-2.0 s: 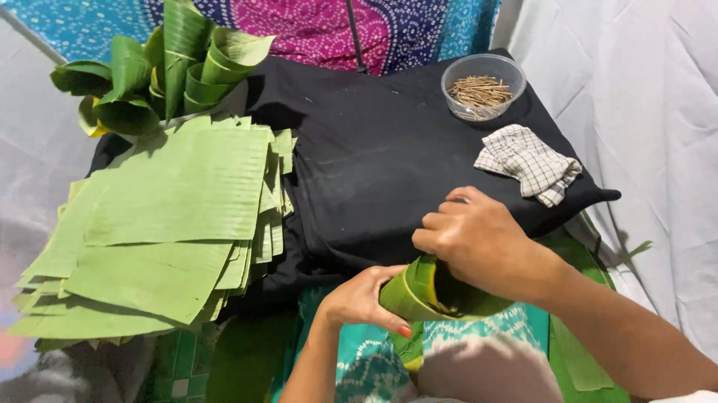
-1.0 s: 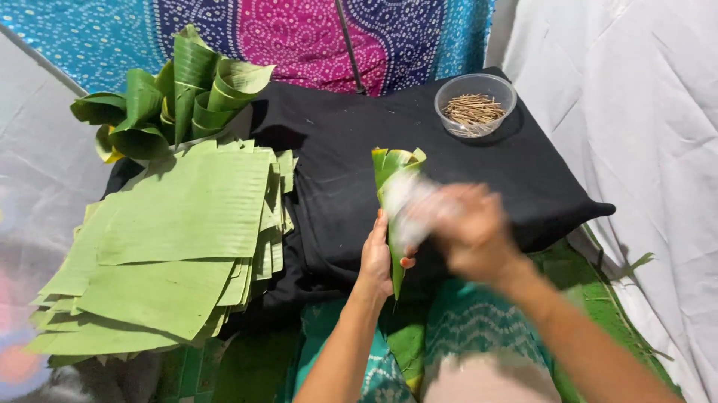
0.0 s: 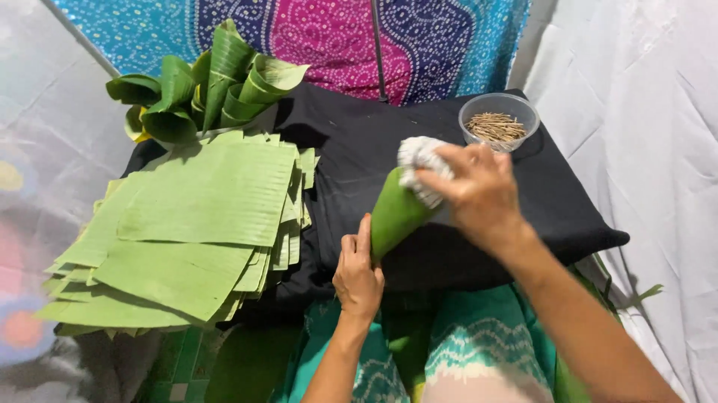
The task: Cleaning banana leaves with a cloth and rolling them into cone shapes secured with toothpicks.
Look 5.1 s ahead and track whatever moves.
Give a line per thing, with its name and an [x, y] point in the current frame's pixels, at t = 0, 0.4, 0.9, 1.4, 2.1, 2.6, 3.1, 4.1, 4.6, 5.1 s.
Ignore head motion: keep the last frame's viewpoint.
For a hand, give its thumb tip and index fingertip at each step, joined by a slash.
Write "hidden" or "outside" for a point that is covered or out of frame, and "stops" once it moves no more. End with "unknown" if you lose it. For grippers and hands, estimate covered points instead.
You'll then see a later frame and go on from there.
rolled banana leaf cone: [395, 213] [395, 196] [423, 195] [401, 255] [260, 200] [217, 105] [216, 85] [207, 88] [202, 92] [195, 87]
white checked cloth: [424, 166] [515, 211] [525, 214] stops
left hand: [370, 261]/[365, 215] [409, 261]/[395, 250] [396, 267]/[384, 243] [282, 291]/[285, 270] [196, 153]/[212, 156] [193, 69]/[176, 78] [154, 29]/[167, 49] [194, 41]/[207, 53] [178, 48]/[193, 53] [214, 194]/[201, 178]
right hand: [452, 180]/[420, 178] [488, 198]/[490, 172] [412, 209]/[404, 191] [430, 232]/[413, 209] [253, 234]/[257, 182] [215, 131]/[222, 89] [225, 92]/[214, 82] [209, 91]/[213, 85] [224, 125]/[236, 104] [244, 220]/[236, 196]

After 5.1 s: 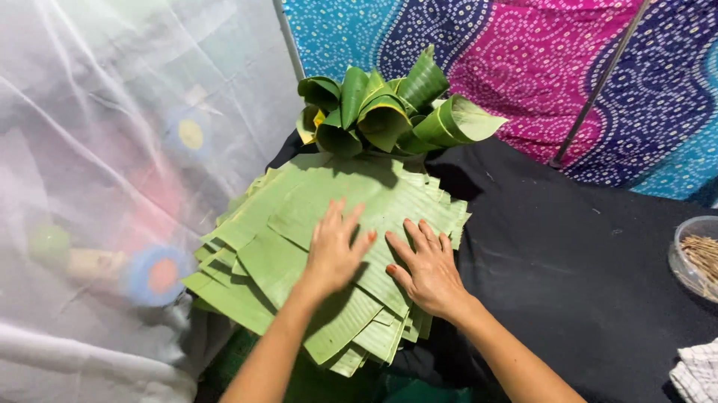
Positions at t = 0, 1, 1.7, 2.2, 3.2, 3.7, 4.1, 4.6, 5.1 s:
white checked cloth: [698, 375] [698, 375] [698, 375] [698, 375] [698, 375] [698, 375] outside [568, 320] [605, 290]
cut banana leaf sheet: [359, 224] [346, 260] [352, 256] [390, 296] [555, 362] [582, 321] [593, 324] [594, 323] [578, 317]
left hand: [375, 235]/[363, 208] [314, 309]/[296, 291] [361, 321]/[346, 299] [358, 341]/[318, 318] [470, 356]/[463, 319] [495, 281]/[502, 256] outside/[626, 400] outside/[597, 402] [504, 367]/[479, 334]
right hand: [387, 266]/[385, 235] [417, 262]/[412, 241] [429, 222]/[430, 223] [475, 278]/[464, 270] [624, 402]/[612, 374] outside outside/[702, 360] [574, 351]/[560, 318] [626, 319]/[614, 297]

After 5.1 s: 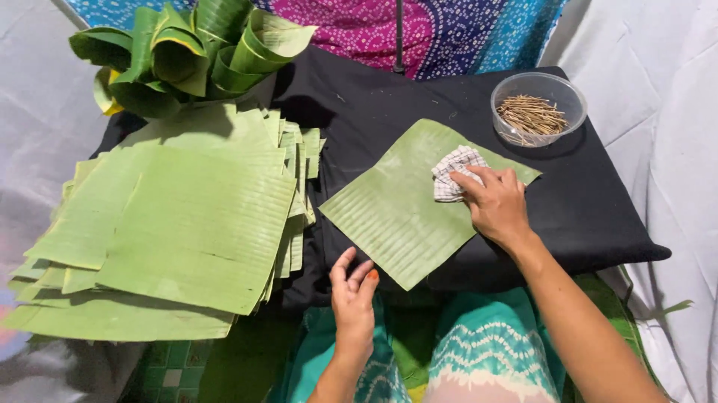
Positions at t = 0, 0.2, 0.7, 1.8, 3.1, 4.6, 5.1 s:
white checked cloth: [458, 174] [507, 155] [427, 212] [568, 195] [592, 195] [527, 173] [616, 158]
cut banana leaf sheet: [421, 204] [422, 203] [435, 212] [425, 196] [423, 206] [449, 211] [456, 185]
left hand: [372, 271]/[352, 252] [372, 271]/[347, 254] [393, 279]/[398, 266] [346, 232]/[357, 211] [352, 217]/[347, 213] [382, 279]/[374, 213] [350, 139]/[349, 138]
right hand: [467, 192]/[453, 177] [526, 185]/[512, 150] [417, 246]/[406, 217] [496, 177]/[499, 172] [558, 188]/[538, 165] [533, 179]/[516, 157] [634, 146]/[652, 109]

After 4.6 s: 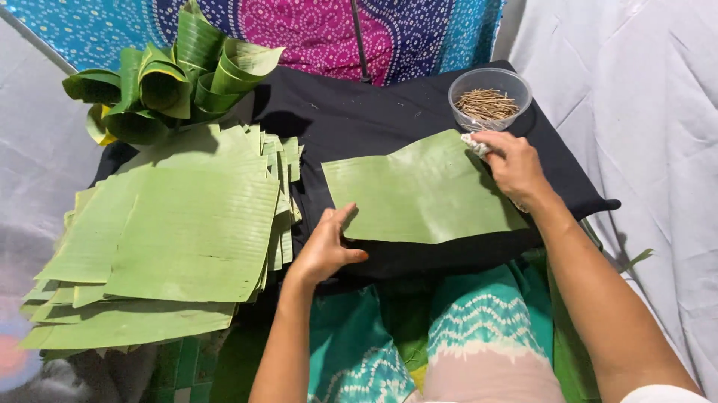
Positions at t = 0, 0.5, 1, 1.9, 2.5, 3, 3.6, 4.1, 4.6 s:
white checked cloth: [485, 151] [553, 125] [397, 193] [370, 172] [500, 153] [517, 162] stops
cut banana leaf sheet: [421, 193] [418, 164] [421, 196] [421, 202] [415, 205] [419, 204] [417, 201] [411, 202] [405, 200]
left hand: [368, 262]/[355, 205] [321, 135]/[320, 135] [342, 195]/[337, 192] [330, 202]/[325, 185] [338, 200]/[324, 181] [336, 194]/[335, 186] [330, 194]/[331, 190] [325, 193]/[324, 188] [333, 189]/[327, 184]
right hand: [491, 156]/[473, 139] [563, 113]/[569, 80] [361, 235]/[355, 202] [365, 198]/[341, 179] [512, 181]/[483, 169] [348, 171]/[345, 165] [505, 96]/[499, 103] unknown

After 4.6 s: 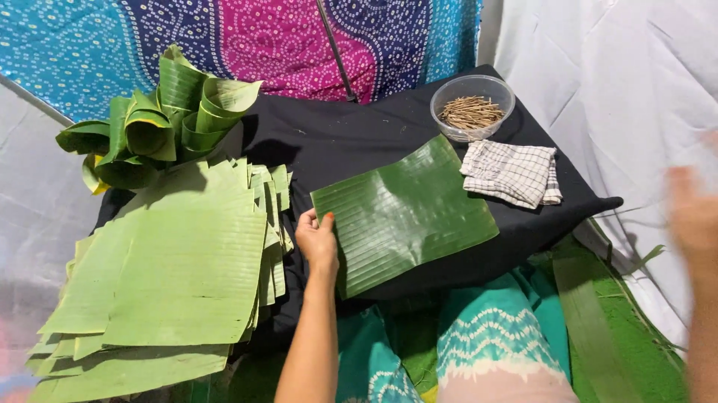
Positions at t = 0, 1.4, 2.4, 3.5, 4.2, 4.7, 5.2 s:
cut banana leaf sheet: [404, 218] [396, 203] [391, 200] [379, 213] [385, 217] [385, 219] [381, 207]
left hand: [329, 214]/[323, 209] [359, 201]/[340, 182] [325, 198]/[343, 183] [336, 197]/[340, 191] [334, 194]/[339, 189] [327, 205]/[336, 191] [330, 197]/[329, 188]
right hand: [632, 166]/[655, 152] [466, 188]/[464, 178] [415, 176]/[416, 171] [409, 125]/[407, 137] [374, 178]/[375, 171] [409, 194]/[419, 201] [420, 183]/[413, 178]

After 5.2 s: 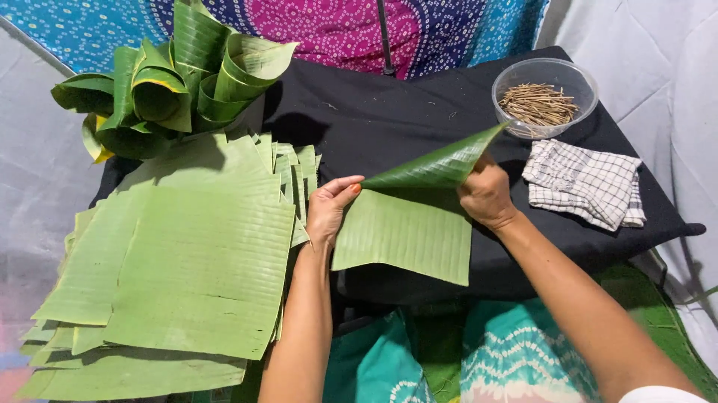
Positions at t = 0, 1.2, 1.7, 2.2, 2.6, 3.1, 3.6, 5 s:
cut banana leaf sheet: [415, 204] [417, 194] [423, 204] [417, 198] [425, 188] [447, 196] [445, 182] [435, 200]
left hand: [360, 187]/[358, 177] [354, 192]/[358, 170] [364, 206]/[369, 184] [358, 195]/[358, 184] [359, 187]/[351, 160] [369, 198]/[371, 181] [357, 190]/[359, 176] [363, 197]/[363, 185]
right hand: [463, 180]/[455, 173] [462, 165]/[478, 134] [441, 179]/[434, 174] [457, 172]/[451, 176] [476, 157]/[490, 121] [474, 163]/[472, 128] [467, 180]/[458, 149] [455, 183]/[451, 166]

